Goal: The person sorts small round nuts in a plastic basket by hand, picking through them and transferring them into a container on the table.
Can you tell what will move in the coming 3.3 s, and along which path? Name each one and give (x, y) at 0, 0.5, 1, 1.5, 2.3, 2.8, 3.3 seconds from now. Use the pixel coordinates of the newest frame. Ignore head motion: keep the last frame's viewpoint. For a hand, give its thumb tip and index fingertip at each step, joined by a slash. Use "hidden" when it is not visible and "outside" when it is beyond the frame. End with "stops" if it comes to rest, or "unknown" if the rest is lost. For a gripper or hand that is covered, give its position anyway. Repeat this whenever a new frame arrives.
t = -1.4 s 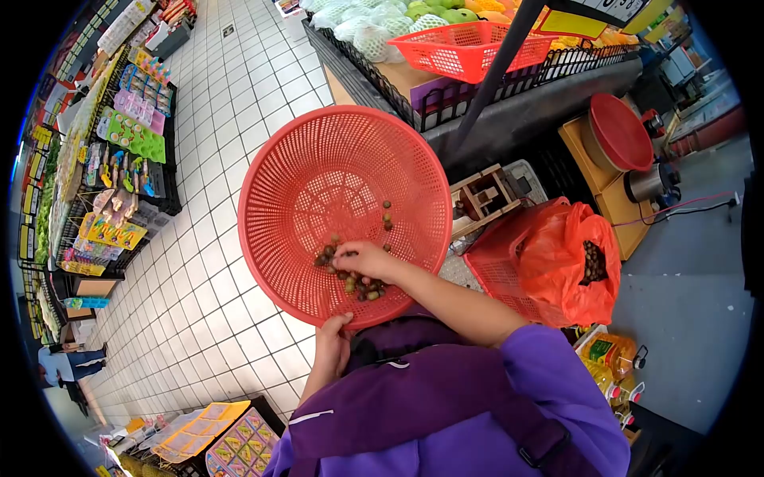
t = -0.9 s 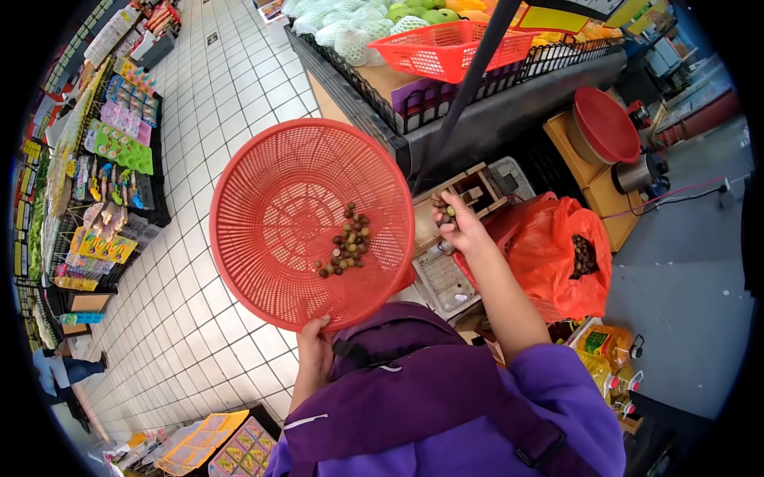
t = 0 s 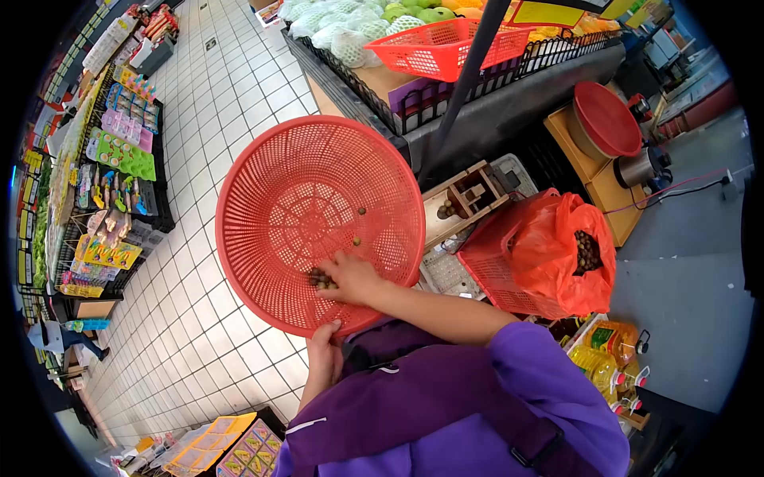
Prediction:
large round red plastic basket: (319, 224) (323, 218) (313, 217) (323, 212) (327, 205) (330, 220) (331, 223)
handful of small round nuts: (322, 279) (353, 266) (446, 215) (444, 212) hidden hidden hidden
left hand: (334, 324)/(329, 305) (330, 316)/(334, 304) (326, 316)/(321, 296) (336, 316)/(326, 294) (348, 306)/(335, 285) (364, 311)/(353, 296) (365, 314)/(352, 299)
right hand: (322, 298)/(329, 267) (340, 248)/(341, 249) (446, 198)/(445, 201) (346, 231)/(355, 213) (377, 259)/(373, 242) (413, 240)/(406, 232) (435, 217)/(431, 211)

